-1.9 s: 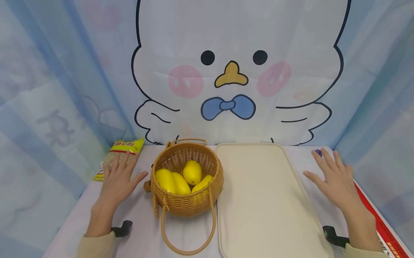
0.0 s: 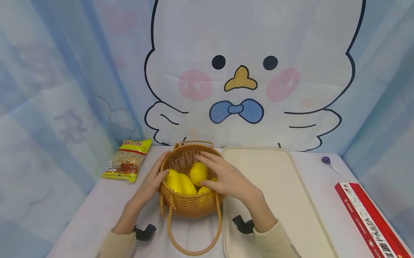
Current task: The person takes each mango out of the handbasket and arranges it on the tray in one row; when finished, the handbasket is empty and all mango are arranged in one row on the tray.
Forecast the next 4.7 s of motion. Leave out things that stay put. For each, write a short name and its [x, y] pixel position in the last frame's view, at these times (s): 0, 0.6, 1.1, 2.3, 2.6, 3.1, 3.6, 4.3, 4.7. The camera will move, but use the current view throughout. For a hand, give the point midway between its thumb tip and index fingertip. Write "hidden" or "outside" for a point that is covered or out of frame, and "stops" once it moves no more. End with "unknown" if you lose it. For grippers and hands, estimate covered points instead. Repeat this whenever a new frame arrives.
yellow mango: [199, 173] [198, 175] [197, 176] [192, 163] [203, 155] [233, 145] [238, 150] [236, 157] [232, 158]
right hand: [200, 168] [195, 173] [193, 177] [191, 167] [202, 161] [231, 150] [237, 153] [234, 158] [230, 158]

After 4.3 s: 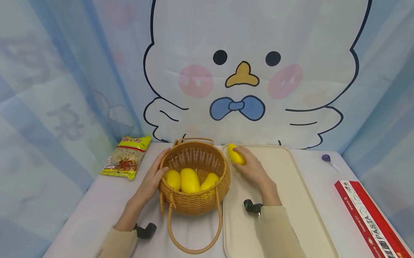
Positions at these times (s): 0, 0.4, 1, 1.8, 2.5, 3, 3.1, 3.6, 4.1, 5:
right hand: [234, 155] [230, 155] [230, 156] [235, 145] [195, 161] [187, 174] [186, 176] [188, 182] [191, 185] [187, 185]

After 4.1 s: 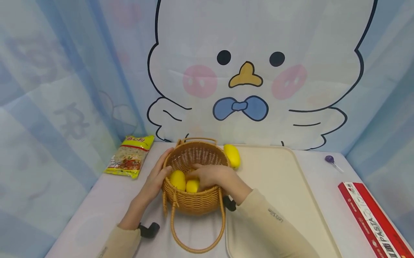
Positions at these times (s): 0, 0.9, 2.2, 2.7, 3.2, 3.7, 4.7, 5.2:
yellow mango: [193, 184] [193, 183] [221, 145] [244, 148] [250, 157] stops
right hand: [193, 184] [190, 184] [219, 152] [241, 151] [247, 159] [249, 161] [234, 149] [203, 161]

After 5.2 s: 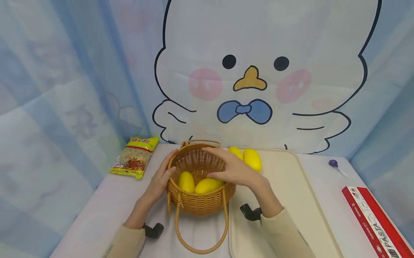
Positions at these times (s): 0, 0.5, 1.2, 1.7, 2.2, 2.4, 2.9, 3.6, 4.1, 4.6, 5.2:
yellow mango: [209, 186] [209, 186] [205, 186] [201, 183] [202, 172] [206, 165] [226, 152] [264, 147] [271, 151] [270, 157] [271, 158]
right hand: [207, 162] [200, 173] [205, 183] [202, 180] [201, 171] [205, 165] [223, 152] [263, 144] [272, 151] [272, 155] [269, 150]

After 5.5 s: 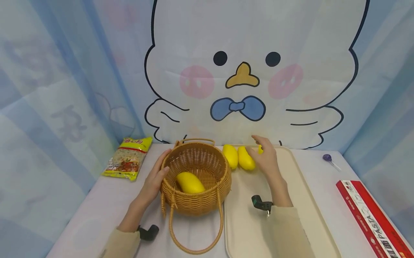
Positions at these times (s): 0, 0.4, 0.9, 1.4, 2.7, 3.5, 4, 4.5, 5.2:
yellow mango: [190, 183] [190, 183] [190, 183] [184, 184] [184, 187] [185, 183] [187, 168] [214, 147] [256, 138]
right hand: [250, 142] [220, 148] [188, 170] [187, 181] [187, 184] [187, 179] [194, 164] [219, 149] [260, 139]

